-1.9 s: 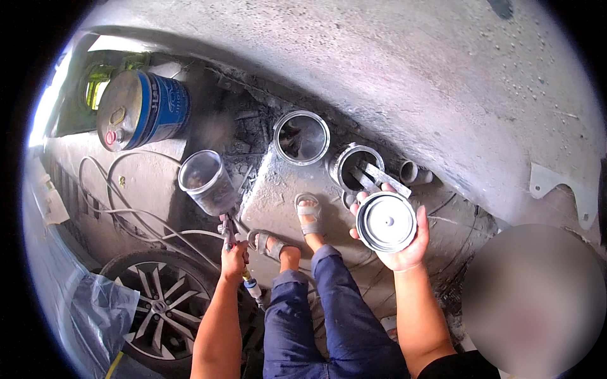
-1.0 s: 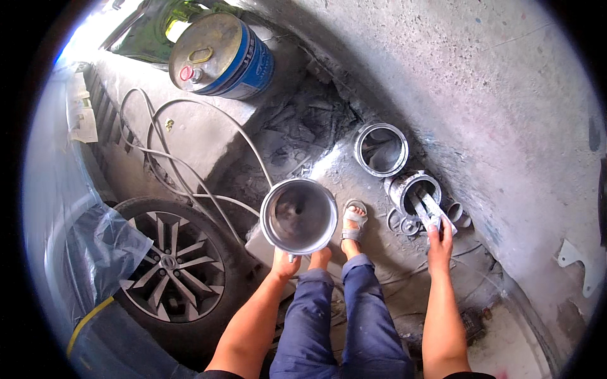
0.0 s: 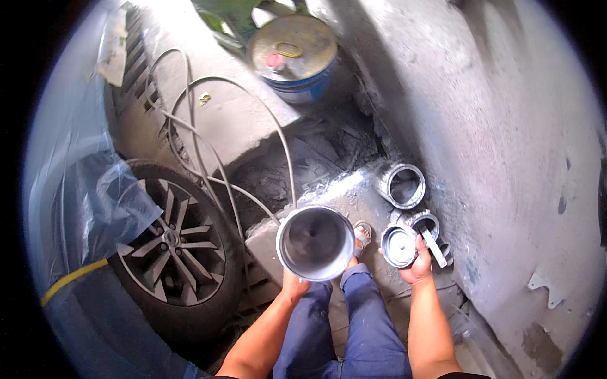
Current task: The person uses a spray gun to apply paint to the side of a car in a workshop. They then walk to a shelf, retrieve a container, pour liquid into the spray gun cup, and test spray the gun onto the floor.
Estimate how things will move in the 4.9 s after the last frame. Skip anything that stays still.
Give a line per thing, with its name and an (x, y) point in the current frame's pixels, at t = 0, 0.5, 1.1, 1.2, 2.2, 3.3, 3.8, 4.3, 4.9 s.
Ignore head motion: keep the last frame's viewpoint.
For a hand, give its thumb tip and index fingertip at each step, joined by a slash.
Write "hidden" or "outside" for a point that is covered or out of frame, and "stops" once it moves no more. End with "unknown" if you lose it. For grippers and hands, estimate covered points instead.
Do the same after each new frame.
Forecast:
paint spray gun with metal cup: (311, 254) (269, 210) (255, 218) (264, 220) (282, 212) (305, 218) (305, 222) (297, 207) (283, 202)
round metal cup lid: (399, 245) (329, 224) (304, 230) stops
blue metal solvent drum: (293, 59) (293, 59) (293, 59) (293, 59) (294, 62) (293, 133) (298, 137) (287, 110) (298, 64)
left hand: (311, 268)/(313, 257) (290, 237)/(292, 238) (275, 227)/(279, 233) (279, 232)/(282, 239) (292, 232)/(289, 237) (311, 249)/(313, 249) (311, 248)/(314, 250) (301, 232)/(302, 233) (290, 224)/(286, 223)
right hand: (420, 236)/(400, 226) (325, 196)/(298, 201) (289, 57)/(299, 61) (272, 61)/(288, 55) (292, 54)/(299, 53) (295, 190)/(301, 185) (295, 194)/(300, 189) (290, 132)/(301, 133) (305, 46)/(310, 46)

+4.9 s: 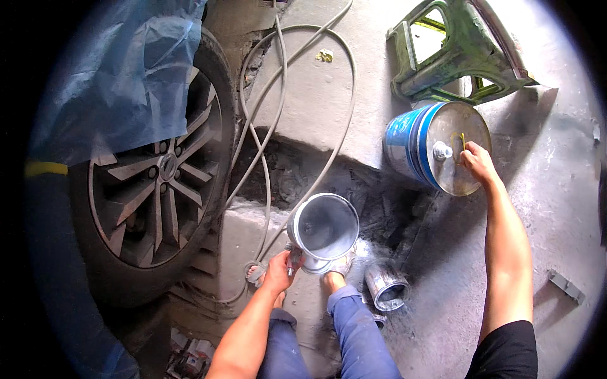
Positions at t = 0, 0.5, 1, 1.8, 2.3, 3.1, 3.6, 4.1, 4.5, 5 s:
paint spray gun with metal cup: (311, 237) (300, 245) (300, 249) (307, 258) (300, 271) (323, 275) (345, 303) (350, 308) (344, 308) (348, 316)
round metal cup lid: (315, 264) (315, 264) hidden hidden hidden (415, 335) (423, 357) (420, 360) (412, 354) (400, 363)
small red drum cap: hidden (459, 155) (454, 153) (445, 150) (451, 153) stops
left hand: (301, 262)/(297, 257) (294, 269)/(291, 264) (290, 274)/(291, 263) (293, 280)/(291, 271) (287, 297)/(286, 281) (303, 303)/(300, 302) (314, 323)/(315, 319) (320, 325)/(315, 321) (314, 319)/(311, 317) (312, 324)/(315, 319)
right hand: (464, 154)/(464, 154) (454, 162)/(458, 146) (445, 153)/(441, 142) (440, 145)/(454, 144) (394, 214)/(393, 213) (411, 354)/(424, 312) (395, 367)/(430, 343) (398, 363)/(427, 349) (405, 352)/(421, 337) (402, 360)/(413, 344)

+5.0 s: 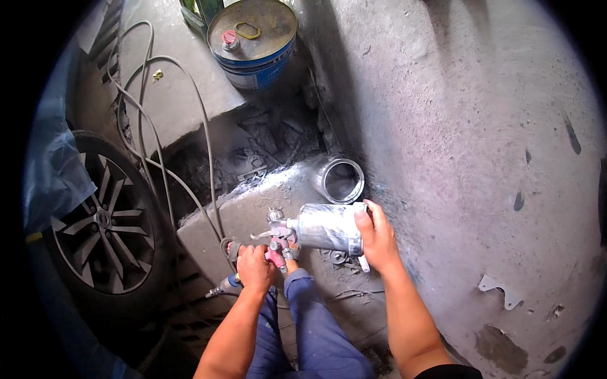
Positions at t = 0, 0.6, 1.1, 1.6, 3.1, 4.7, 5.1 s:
paint spray gun with metal cup: (296, 227) (291, 228) (345, 219) (337, 199) (314, 187) (311, 189) (308, 176)
round metal cup lid: (359, 228) (350, 213) (416, 205) (400, 182) (356, 148) (367, 150) (351, 136)
left hand: (268, 259)/(266, 251) (277, 262)/(273, 257) (291, 285)/(285, 262) (266, 331)/(254, 323) (267, 330)/(258, 326) (267, 332)/(259, 328) (262, 329)/(254, 324)
right hand: (353, 221)/(368, 200) (372, 236)/(365, 214) (310, 239)/(310, 229) (299, 225)/(296, 226) (294, 214)/(292, 206) (283, 215)/(278, 215) (282, 210)/(283, 200)

